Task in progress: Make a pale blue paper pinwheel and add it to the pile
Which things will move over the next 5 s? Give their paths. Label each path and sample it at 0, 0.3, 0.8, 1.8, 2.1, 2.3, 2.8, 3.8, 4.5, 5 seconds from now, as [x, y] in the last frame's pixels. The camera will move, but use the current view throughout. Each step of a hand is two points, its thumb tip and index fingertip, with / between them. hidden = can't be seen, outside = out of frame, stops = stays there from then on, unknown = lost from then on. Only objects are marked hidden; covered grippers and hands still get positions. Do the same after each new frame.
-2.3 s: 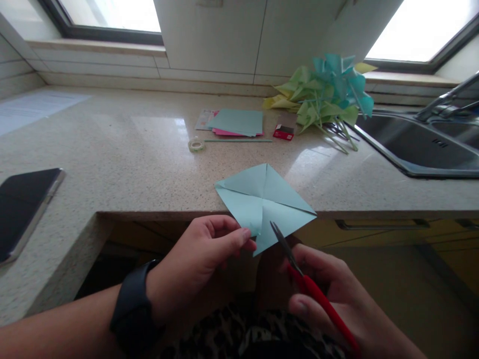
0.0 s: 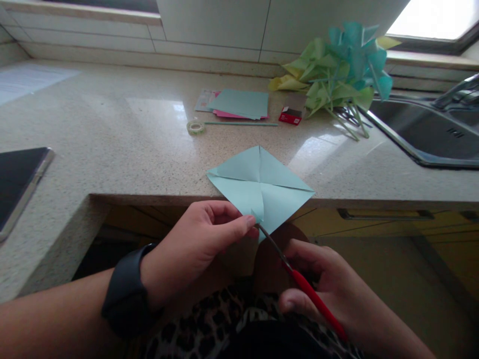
pale blue paper square with diagonal cuts: [260, 182] [261, 183] [259, 183] [257, 183] [255, 184] [255, 184] [254, 185] [251, 185] [246, 183] [253, 183]
red-handled scissors: [292, 270] [292, 271] [291, 271] [290, 269] [283, 269] [283, 270] [280, 269] [278, 268] [277, 267] [294, 282]
left hand: [261, 218]/[259, 232] [261, 219]/[258, 231] [263, 221]/[258, 234] [260, 218]/[257, 233] [260, 212]/[257, 229] [258, 211]/[258, 228] [259, 211]/[257, 229] [255, 209]/[254, 228] [254, 207]/[250, 227] [248, 207]/[237, 227]
right hand: [275, 307]/[271, 278] [276, 304]/[271, 279] [275, 302]/[275, 281] [272, 302]/[272, 280] [263, 305]/[277, 284] [257, 301]/[272, 279] [253, 293]/[266, 272] [251, 286]/[265, 272] [249, 283]/[266, 272] [282, 332]/[288, 304]

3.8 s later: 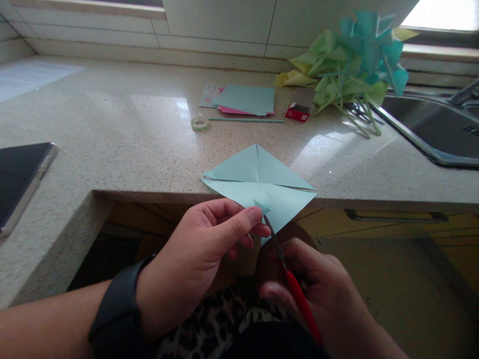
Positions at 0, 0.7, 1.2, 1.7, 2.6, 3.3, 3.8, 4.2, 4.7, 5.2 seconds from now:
pale blue paper square with diagonal cuts: [259, 183] [253, 181] [260, 181] [265, 183] [264, 184] [272, 198] [271, 192] [278, 186] [275, 178] [265, 169]
red-handled scissors: [286, 270] [285, 269] [305, 287] [301, 283] [300, 283] [302, 287] [305, 287] [314, 269] [325, 258] [326, 245]
left hand: [263, 209]/[261, 229] [262, 207]/[257, 228] [256, 206]/[244, 227] [264, 213]/[250, 231] [265, 215]/[253, 229] [265, 225]/[254, 235] [262, 213]/[256, 227] [263, 212]/[257, 223] [263, 222]/[258, 208] [250, 196]/[244, 183]
right hand: [257, 289]/[272, 274] [255, 286]/[273, 274] [294, 343]/[297, 309] [286, 327]/[291, 300] [281, 329]/[297, 302] [279, 329]/[287, 303] [285, 333]/[293, 305] [297, 305]/[288, 279] [304, 278]/[287, 259] [300, 255]/[304, 259]

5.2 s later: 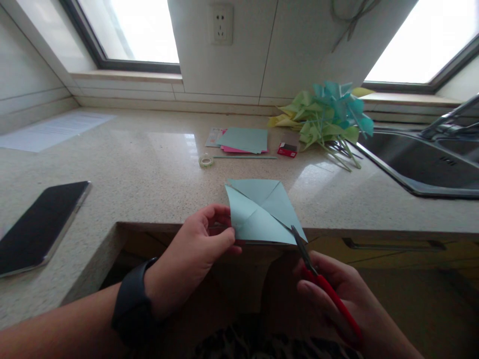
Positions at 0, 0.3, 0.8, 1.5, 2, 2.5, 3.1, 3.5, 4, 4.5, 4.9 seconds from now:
pale blue paper square with diagonal cuts: [258, 205] [255, 198] [255, 197] [254, 196] [254, 199] [257, 201] stops
red-handled scissors: [316, 274] [317, 276] [320, 277] [322, 285] [311, 287] [306, 288] [297, 290] [295, 289] stops
left hand: [247, 229]/[242, 217] [226, 207]/[219, 191] [262, 263]/[273, 224] [260, 243]/[255, 236] [258, 242]/[246, 231] [259, 241]/[258, 235] [257, 238]/[255, 241] [258, 237]/[252, 243] [256, 239]/[256, 234] [260, 251]/[254, 239] [263, 252]/[256, 244]
right hand: [292, 284]/[299, 289] [293, 280]/[296, 285] [297, 278]/[298, 287] [296, 287]/[298, 294] [288, 292]/[292, 300] [284, 296]/[290, 304] [273, 305]/[277, 304] [271, 300]/[278, 302] [273, 295]/[278, 300] [274, 295]/[275, 297] [273, 294]/[275, 296]

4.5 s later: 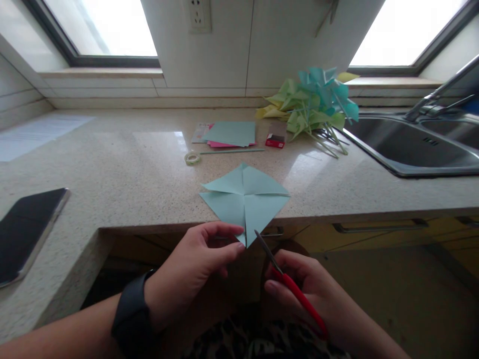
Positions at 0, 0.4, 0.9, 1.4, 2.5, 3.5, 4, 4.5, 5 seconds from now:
pale blue paper square with diagonal cuts: [244, 195] [244, 197] [245, 197] [247, 200] [246, 203] stops
red-handled scissors: [284, 275] [282, 274] [280, 278] [277, 284] [276, 289] stops
left hand: [247, 244]/[243, 233] [250, 244]/[245, 237] [245, 236]/[245, 240] [245, 237]/[242, 240] [246, 242]/[241, 243] stops
right hand: [262, 285]/[265, 286] [262, 284]/[265, 286] [260, 288]/[264, 288] [259, 295]/[265, 296] [258, 311]/[271, 305] [257, 308]/[271, 304] [255, 317]/[272, 306] [255, 321]/[271, 305] [255, 316]/[272, 305]

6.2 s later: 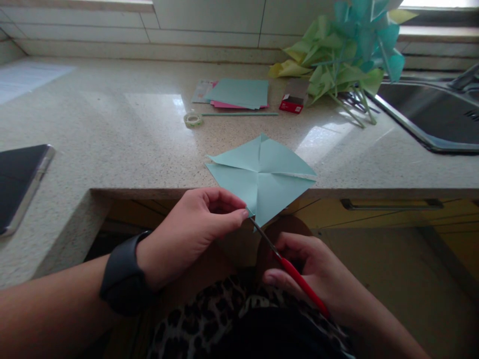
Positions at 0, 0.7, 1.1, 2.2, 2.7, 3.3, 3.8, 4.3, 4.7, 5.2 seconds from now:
red-handled scissors: [281, 258] [282, 259] [283, 260] [283, 260] [274, 260] [272, 259] [271, 257] [282, 262] stops
left hand: [256, 212]/[248, 211] [256, 213]/[249, 212] [255, 213]/[249, 213] [255, 210]/[248, 212] [255, 204]/[248, 203] [254, 204]/[248, 204] [254, 201]/[246, 202] [252, 203]/[242, 205] [253, 207]/[245, 208] [254, 208]/[246, 209]
right hand: [258, 281]/[272, 271] [260, 281]/[272, 271] [259, 280]/[271, 271] [261, 285]/[275, 272] [248, 271]/[260, 265] [245, 267]/[264, 266] [244, 266]/[263, 264] [258, 279]/[275, 276] [257, 281]/[273, 279] [255, 278]/[269, 275]

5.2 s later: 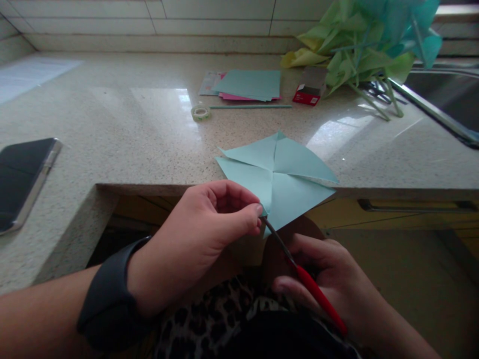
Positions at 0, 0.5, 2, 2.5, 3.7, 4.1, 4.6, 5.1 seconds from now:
pale blue paper square with diagonal cuts: [272, 173] [273, 173] [276, 155] [277, 154] [290, 167] [290, 167] [293, 162] [293, 162]
red-handled scissors: [296, 266] [309, 277] [348, 239] [354, 236] [337, 240] [324, 244] [318, 239] [313, 236]
left hand: [271, 208]/[260, 209] [269, 210]/[264, 213] [230, 171]/[232, 151] [266, 225]/[290, 198] [282, 223]/[279, 208] [285, 230]/[278, 211] [276, 212]/[271, 200] [276, 218]/[281, 208]
right hand: [270, 285]/[284, 281] [282, 290]/[311, 291] [318, 235]/[320, 247] [325, 234]/[324, 245] [307, 239]/[300, 241] [297, 244]/[291, 245] [294, 239]/[288, 241] [291, 238]/[283, 237]

